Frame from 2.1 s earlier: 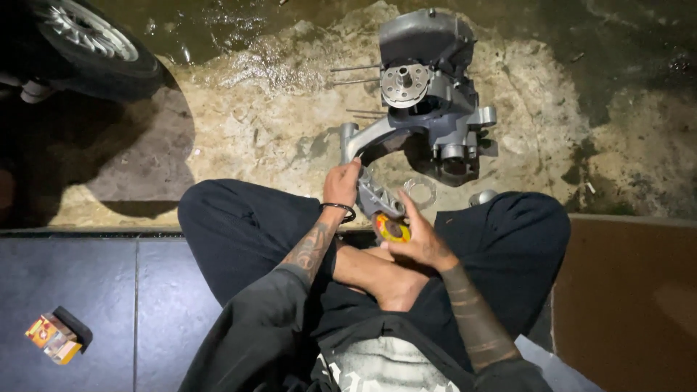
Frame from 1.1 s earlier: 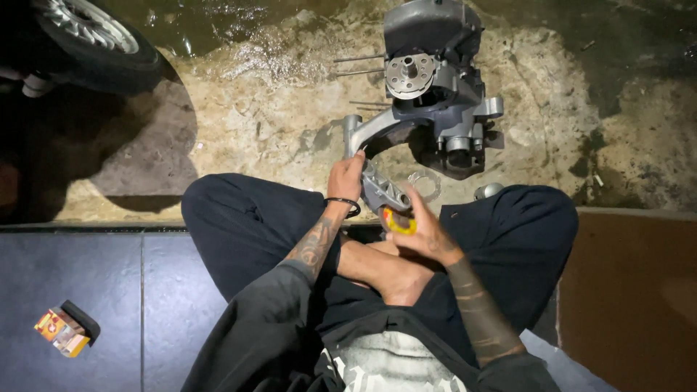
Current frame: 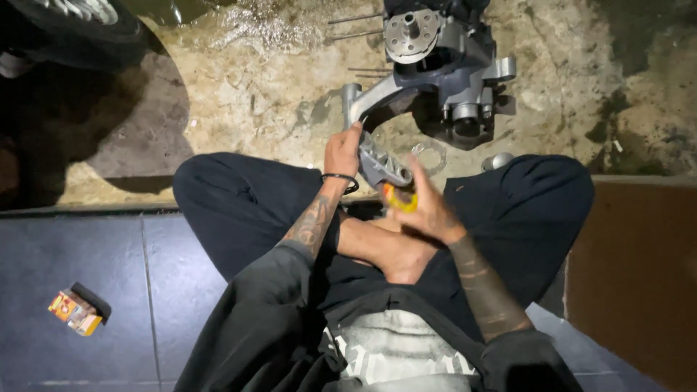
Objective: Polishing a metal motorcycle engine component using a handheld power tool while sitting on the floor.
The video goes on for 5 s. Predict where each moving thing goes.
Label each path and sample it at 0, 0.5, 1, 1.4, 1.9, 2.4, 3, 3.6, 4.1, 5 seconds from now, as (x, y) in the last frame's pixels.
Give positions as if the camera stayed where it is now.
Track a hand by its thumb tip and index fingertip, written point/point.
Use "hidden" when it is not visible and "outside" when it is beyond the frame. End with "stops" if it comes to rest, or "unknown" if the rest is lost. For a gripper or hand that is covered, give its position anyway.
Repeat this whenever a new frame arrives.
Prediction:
yellow and red handheld polishing tool: (400, 198) (408, 187) (409, 184) (399, 196) (401, 192) (407, 184) (399, 195) (397, 197) (397, 195) (397, 190)
right hand: (386, 214)/(406, 153) (388, 205)/(420, 147) (389, 200)/(422, 146) (384, 216)/(407, 151) (388, 205)/(412, 149) (389, 203)/(418, 148) (382, 212)/(404, 154) (385, 217)/(407, 152) (385, 216)/(408, 150) (382, 205)/(414, 150)

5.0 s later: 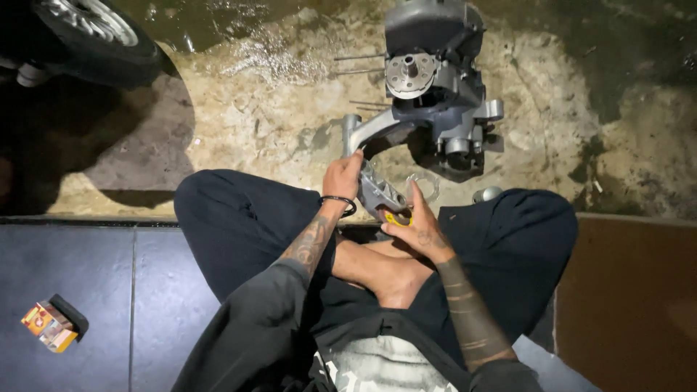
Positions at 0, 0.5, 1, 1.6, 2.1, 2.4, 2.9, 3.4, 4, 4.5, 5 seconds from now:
right hand: (381, 230)/(412, 179) (380, 236)/(409, 182) (378, 239)/(406, 183) (383, 232)/(412, 179) (381, 239)/(404, 180) (382, 235)/(408, 179) (382, 240)/(405, 179) (380, 245)/(402, 183) (382, 237)/(406, 182) stops

